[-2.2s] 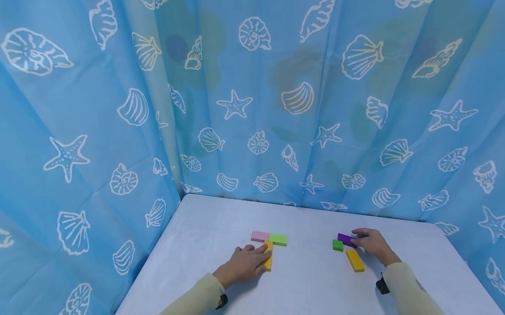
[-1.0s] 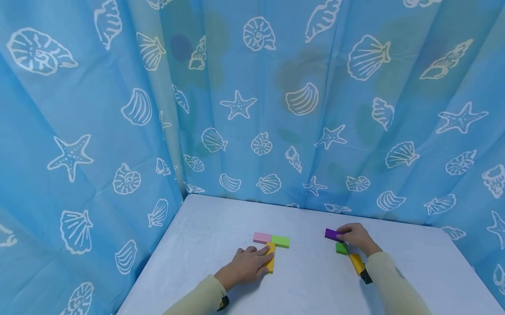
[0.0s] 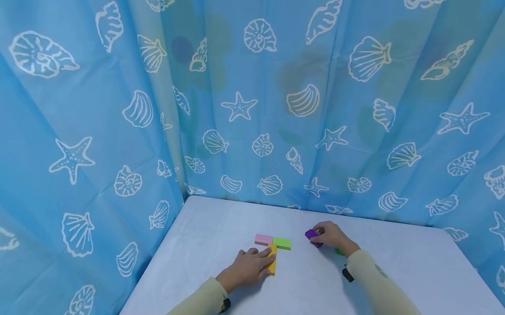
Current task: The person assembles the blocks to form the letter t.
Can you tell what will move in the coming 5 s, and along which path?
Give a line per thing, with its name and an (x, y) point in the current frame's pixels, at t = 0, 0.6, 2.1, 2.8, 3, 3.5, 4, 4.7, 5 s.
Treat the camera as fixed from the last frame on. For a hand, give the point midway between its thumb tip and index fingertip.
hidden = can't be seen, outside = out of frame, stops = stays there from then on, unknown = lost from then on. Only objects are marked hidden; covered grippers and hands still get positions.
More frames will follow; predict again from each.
purple rectangular block: (314, 237) (310, 237) (307, 236) (306, 235) (304, 235) (298, 230) (292, 228) (284, 227) (280, 226)
right hand: (313, 232) (310, 232) (309, 225) (306, 227) (306, 228) (299, 224) (294, 222) (287, 220) (284, 221)

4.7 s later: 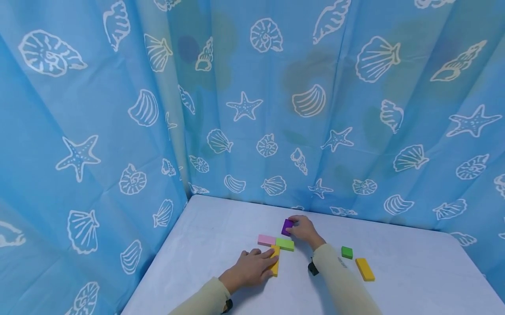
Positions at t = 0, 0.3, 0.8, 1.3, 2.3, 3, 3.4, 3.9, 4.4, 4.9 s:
purple rectangular block: (287, 227) (284, 227) (279, 229) stops
right hand: (291, 221) (287, 222) (283, 222) stops

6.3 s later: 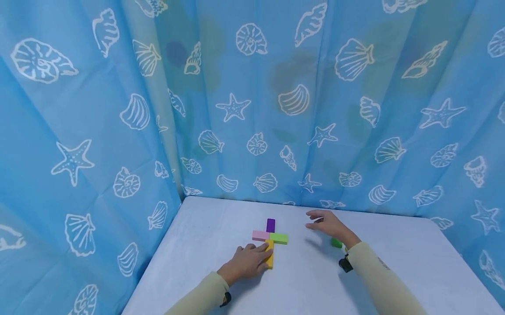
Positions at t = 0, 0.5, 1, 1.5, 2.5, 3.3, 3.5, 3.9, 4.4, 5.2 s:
small green square block: (336, 242) (336, 242) (336, 242) (336, 242) (323, 245) (317, 246) (314, 247) (311, 251) (304, 257) (296, 263)
right hand: (307, 218) (327, 220) (334, 226) (335, 234) (322, 241) (316, 241) (315, 241) (313, 244) (305, 250) (298, 256)

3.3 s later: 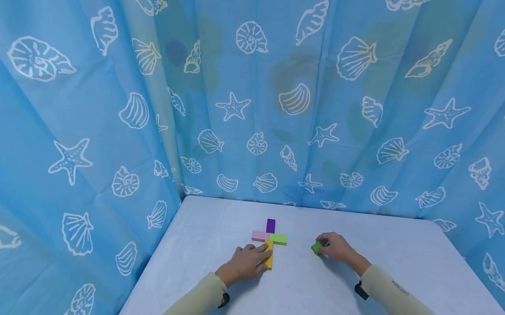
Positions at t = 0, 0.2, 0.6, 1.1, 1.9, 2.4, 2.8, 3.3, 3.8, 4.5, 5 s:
small green square block: (317, 248) (314, 249) (311, 252) (304, 258) (296, 264) (292, 266) (287, 269) (280, 273) (273, 277) stops
right hand: (317, 242) (315, 242) (313, 245) (305, 251) (297, 257) (294, 260) (290, 263) (284, 267) (277, 270) stops

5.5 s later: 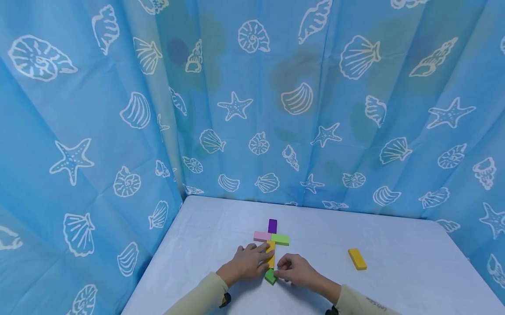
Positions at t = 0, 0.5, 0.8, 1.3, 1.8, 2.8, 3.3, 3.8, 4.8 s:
right hand: (278, 266) (292, 258) (302, 255) (313, 249) (324, 240) (354, 236) (363, 239) (357, 242) (351, 252)

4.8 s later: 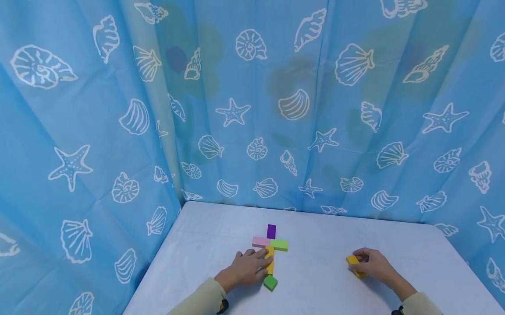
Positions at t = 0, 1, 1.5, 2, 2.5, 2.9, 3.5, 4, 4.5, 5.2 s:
long yellow block: (356, 266) (352, 270) (350, 270) (346, 271) (337, 274) (330, 276) (320, 278) (308, 280) (300, 281) (290, 282)
right hand: (350, 256) (346, 262) (351, 261) (348, 264) (340, 267) (332, 269) (324, 271) (313, 273) (304, 275) (295, 277)

